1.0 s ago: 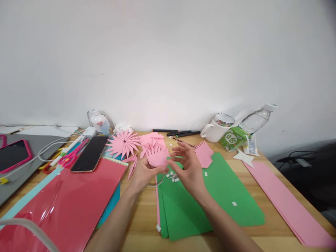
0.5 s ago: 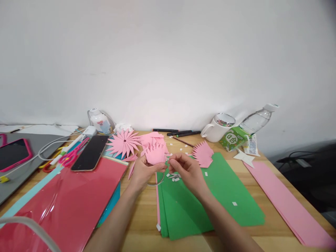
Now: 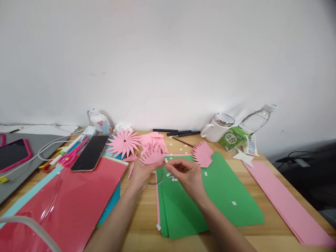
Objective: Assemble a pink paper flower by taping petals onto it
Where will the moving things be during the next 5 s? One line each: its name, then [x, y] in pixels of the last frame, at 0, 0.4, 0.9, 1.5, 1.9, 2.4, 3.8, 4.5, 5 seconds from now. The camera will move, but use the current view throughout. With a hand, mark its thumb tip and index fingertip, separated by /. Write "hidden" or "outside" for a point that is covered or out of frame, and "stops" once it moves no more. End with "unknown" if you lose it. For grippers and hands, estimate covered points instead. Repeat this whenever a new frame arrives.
pink folded paper petal fan: [152, 157] [152, 156] [153, 160] [158, 161] [158, 164] [159, 166] [156, 166] [157, 166] [158, 163]
left hand: [166, 163]/[159, 154] [165, 163]/[160, 153] [164, 164]/[160, 159] [162, 159]/[161, 158] [164, 159]/[162, 161] [164, 161]/[163, 163] [158, 161]/[164, 158] [161, 161]/[163, 160] [163, 160]/[161, 161]
right hand: [167, 166]/[167, 166] [165, 163]/[169, 151] [162, 166]/[169, 151] [166, 165]/[175, 149] [168, 166]/[172, 150] [169, 167]/[172, 152] [176, 161]/[173, 157] [177, 162]/[173, 163] [169, 166]/[170, 167]

